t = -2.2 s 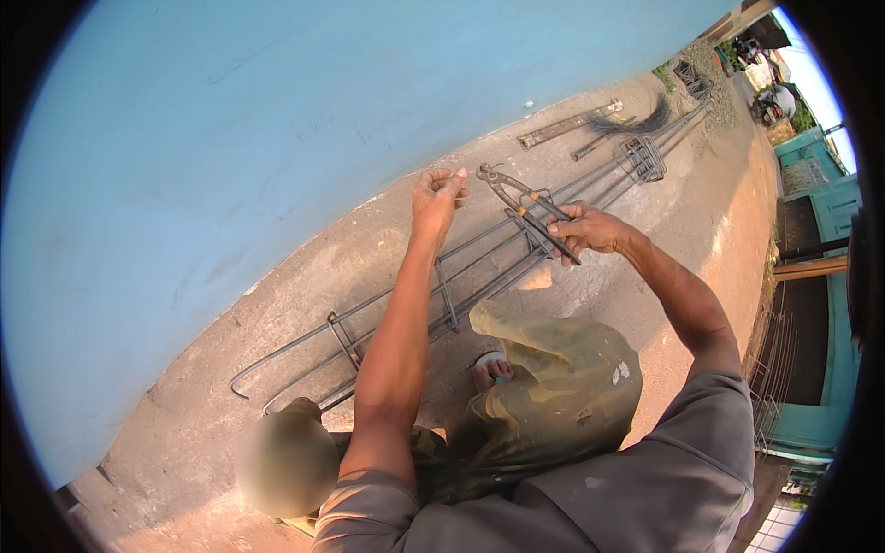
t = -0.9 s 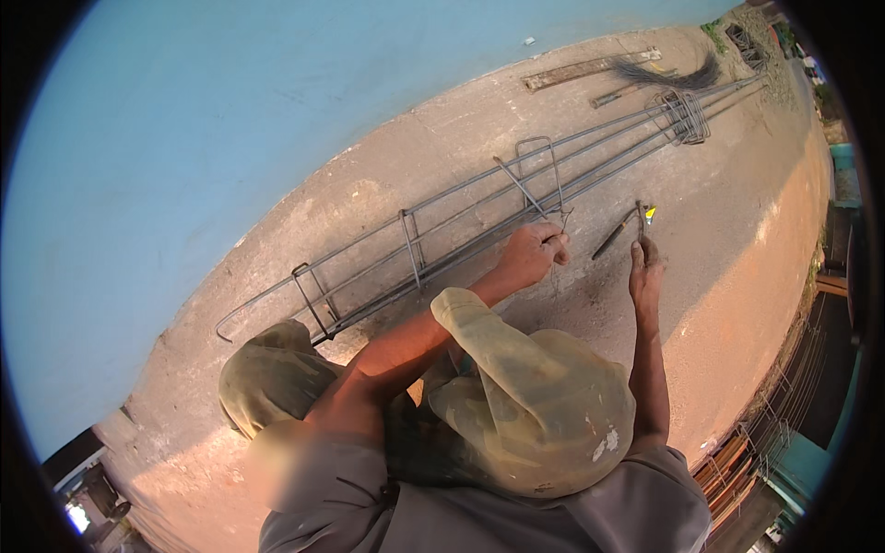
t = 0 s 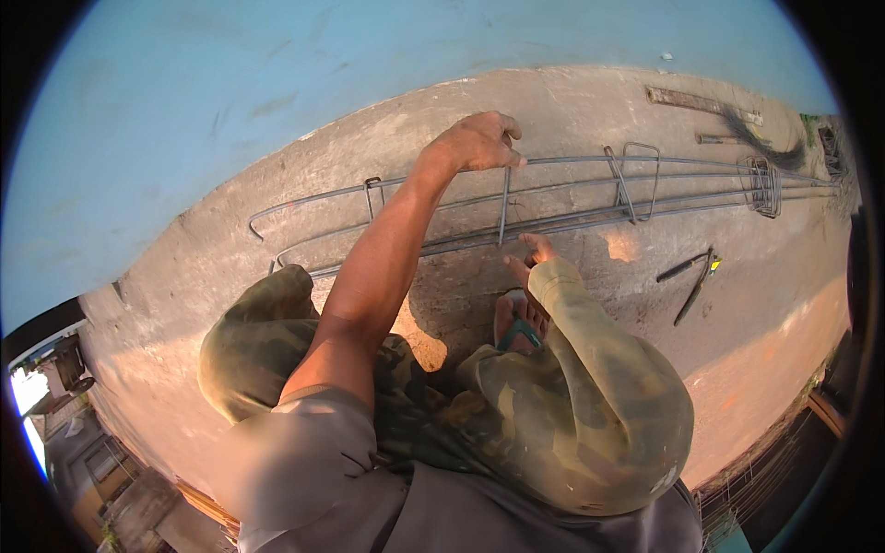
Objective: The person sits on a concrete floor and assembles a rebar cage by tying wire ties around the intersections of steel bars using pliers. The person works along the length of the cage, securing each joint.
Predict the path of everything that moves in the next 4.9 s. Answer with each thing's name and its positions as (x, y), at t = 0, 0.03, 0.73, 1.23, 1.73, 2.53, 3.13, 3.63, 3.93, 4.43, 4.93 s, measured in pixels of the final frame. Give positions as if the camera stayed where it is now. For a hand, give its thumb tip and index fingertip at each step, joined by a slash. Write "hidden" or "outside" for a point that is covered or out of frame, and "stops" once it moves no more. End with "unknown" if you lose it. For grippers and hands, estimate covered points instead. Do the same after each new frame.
thin tie wire: hidden hidden hidden hidden hidden hidden (525, 240) (518, 248) (517, 245) (517, 251) (508, 253)
left hand: (525, 172)/(515, 146) (523, 173)/(512, 143) (516, 169)/(522, 164) (523, 181)/(508, 167) (520, 250)/(504, 245) (522, 253)/(511, 245) (517, 249)/(511, 221) (518, 250)/(519, 233) (517, 250)/(518, 236) (518, 264)/(516, 250) (506, 262)/(498, 247)
right hand: (513, 255)/(524, 242) (508, 257)/(522, 240) (521, 247)/(523, 225) (538, 261)/(542, 240) (565, 290)/(553, 282) (551, 272)/(546, 269) (537, 248)/(531, 240) (521, 256)/(518, 247) (514, 256)/(513, 247) (508, 260)/(513, 249) (510, 266)/(512, 255)

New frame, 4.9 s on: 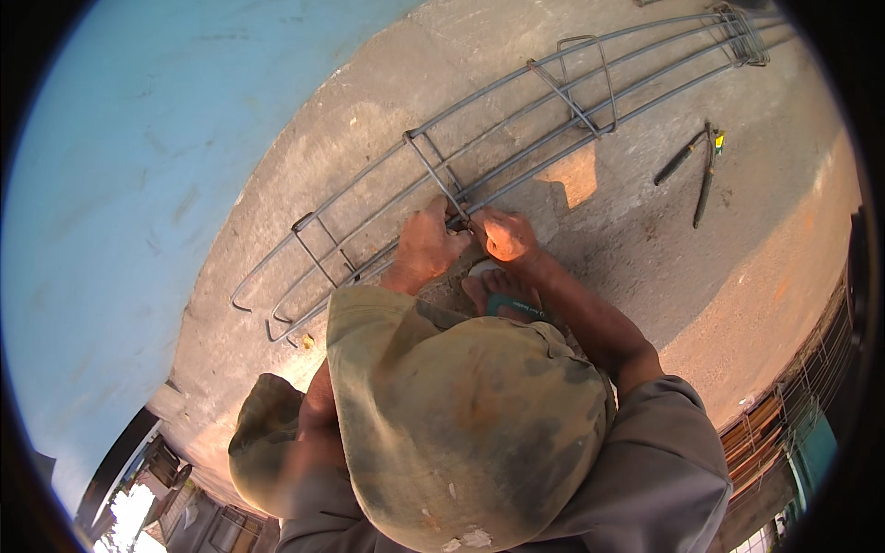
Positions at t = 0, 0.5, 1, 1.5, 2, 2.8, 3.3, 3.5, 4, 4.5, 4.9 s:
long-handled steel pliers: (697, 165) (697, 165) (697, 165) (697, 165) (697, 165) (697, 165) (695, 153) (690, 154) (533, 225) (522, 232) (510, 240)
left hand: (464, 234)/(452, 220) (459, 222)/(447, 207) (426, 218)/(418, 218) (448, 184)/(451, 192) (464, 209)/(465, 212) (472, 207)/(464, 222) (469, 206)/(461, 225) (469, 204)/(462, 225) (471, 198)/(469, 213) (472, 195)/(467, 210) (466, 192)/(463, 206)
right hand: (478, 232)/(473, 221) (476, 230)/(479, 223) (470, 224)/(477, 222) (475, 220)/(483, 221) (476, 220)/(482, 221) (483, 238)/(490, 235) (682, 153)/(708, 167) (676, 155)/(688, 160) (575, 247)/(553, 224) (546, 249)/(539, 227) (540, 262)/(536, 245)

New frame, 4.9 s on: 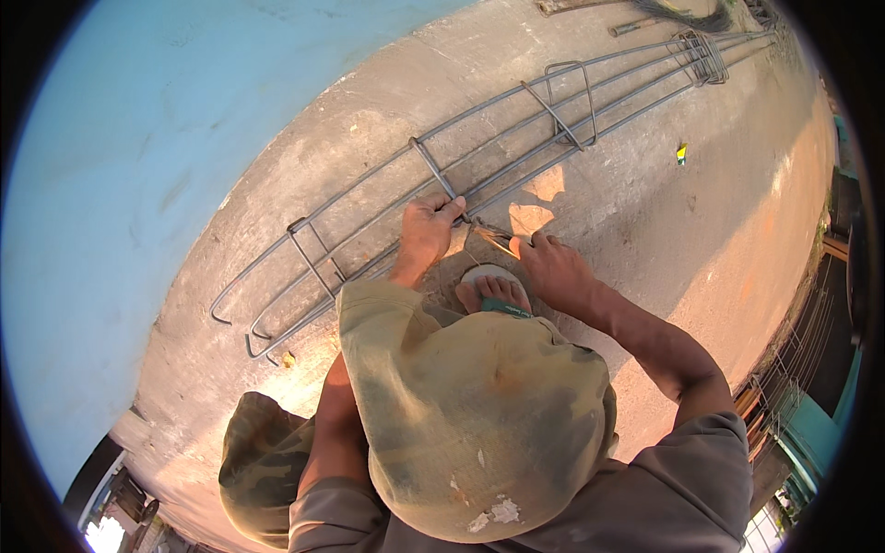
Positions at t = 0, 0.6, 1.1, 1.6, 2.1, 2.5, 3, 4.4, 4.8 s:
long-handled steel pliers: (507, 242) (506, 247) (528, 270) (514, 255) (527, 249) (510, 262) (516, 260) (515, 266) (520, 253)
left hand: (461, 200)/(456, 215) (449, 216)/(449, 202) (527, 262)/(534, 244) (538, 274)/(545, 258) (536, 268)/(534, 262) (535, 285)/(543, 261) (530, 276)/(539, 261) (534, 279)/(549, 245) (534, 272)/(541, 247)
right hand: (530, 266)/(526, 250) (518, 267)/(514, 253) (539, 266)/(538, 250) (538, 301)/(536, 294) (561, 283)/(572, 244) (531, 316)/(541, 316) (540, 298)/(545, 281) (543, 278)/(540, 287) (554, 278)/(559, 247)

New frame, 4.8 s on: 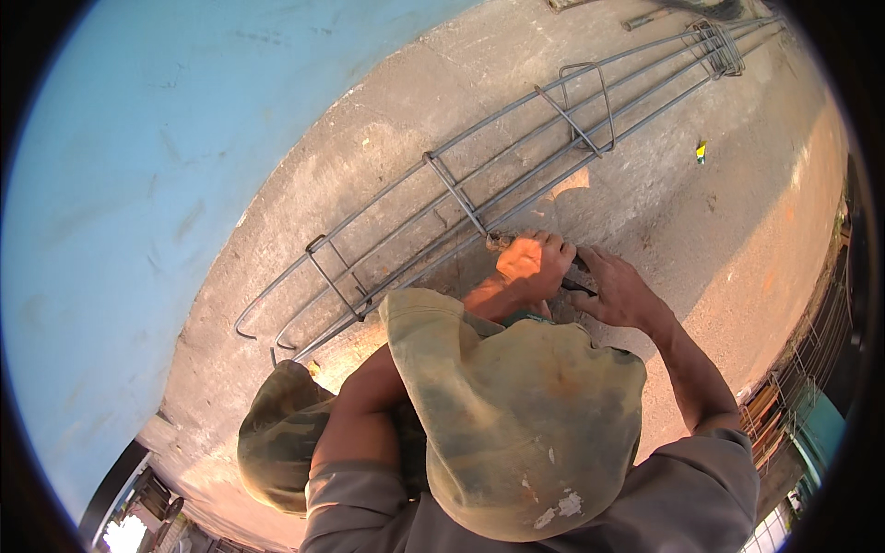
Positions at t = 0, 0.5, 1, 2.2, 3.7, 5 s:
long-handled steel pliers: (539, 263) (538, 267) (549, 274) (539, 143) (537, 22) (537, 22)
thin tie wire: hidden hidden hidden (524, 84) (570, 53) (531, 120)
rectangular steel stirrup: (568, 122) (568, 122) (568, 122) (568, 122) (568, 122) (541, 144)
rectangular steel stirrup: (588, 106) (588, 106) (588, 106) (588, 106) hidden (645, 83)
left hand: (553, 280)/(561, 255) (551, 281)/(560, 269) (547, 284)/(551, 269) (527, 95)/(526, 104) (583, 57)/(583, 65) (541, 120)/(546, 135)
right hand: (573, 289)/(579, 257) (551, 300)/(553, 284) (578, 303)/(567, 292) (547, 163)/(546, 182) (594, 81)/(595, 68) (645, 81)/(646, 65)

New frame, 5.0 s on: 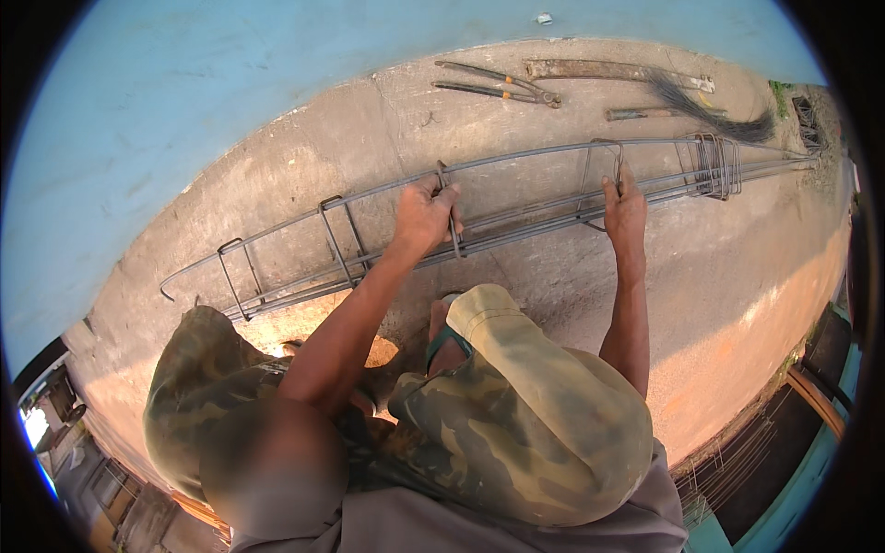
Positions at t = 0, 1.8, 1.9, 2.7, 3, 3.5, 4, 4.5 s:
thin tie wire: (449, 187) (493, 161) (495, 160) (493, 163) (490, 165) (482, 167) stops
rectangular steel stirrup: (451, 212) (493, 206) (494, 206) (493, 206) (493, 208) hidden hidden hidden
rectangular steel stirrup: (602, 184) (669, 176) stops
left hand: (459, 190)/(458, 205) (500, 159)/(493, 162) (501, 160)/(493, 162) (499, 159)/(485, 166) (496, 157)/(484, 165) (481, 156)/(481, 161) (477, 178)/(475, 164) (474, 172)/(458, 132)
right hand: (603, 181)/(615, 164) (498, 247)/(506, 243) (506, 247)/(513, 242) (494, 176)/(489, 180) (486, 176)/(486, 175) (482, 183)/(480, 181) (486, 181)/(480, 186) (487, 183)/(486, 187)

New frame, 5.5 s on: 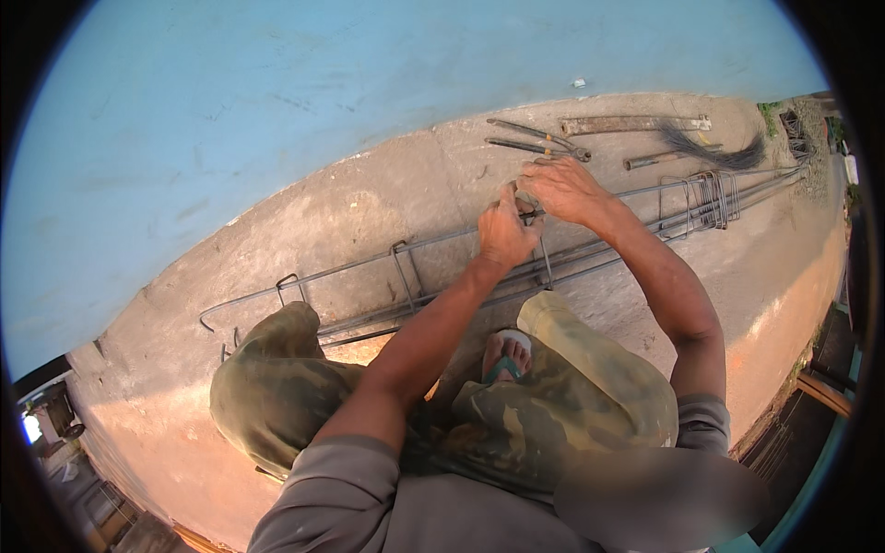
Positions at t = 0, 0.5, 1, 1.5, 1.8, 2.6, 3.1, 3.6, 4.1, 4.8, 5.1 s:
long-handled steel pliers: (542, 142) (539, 143) (555, 144) (633, 193) (615, 189) (586, 168) (585, 165) (583, 177) (565, 156) (538, 158) (567, 151)
thin tie wire: (526, 202) (522, 208) (524, 206) (523, 176) (530, 200) (545, 204) (556, 205) hidden hidden hidden hidden
left hand: (534, 215)/(519, 186) (539, 216)/(521, 195) (525, 207)/(515, 201) (527, 197)/(524, 207) (532, 212)/(530, 200) (534, 209)/(536, 203) (543, 208)/(541, 203) (564, 203)/(544, 164) (569, 195)/(556, 184) (570, 176)/(555, 167) (594, 170)/(570, 166)
right hand: (538, 189)/(536, 187) (556, 146)/(557, 157) (562, 141)/(574, 139) (644, 191)/(644, 197) (605, 163)/(607, 177) (611, 172)/(586, 158) (609, 161)/(584, 154) (602, 167)/(594, 161) (583, 129)/(571, 118) (558, 126)/(538, 121) (598, 136)/(589, 132)

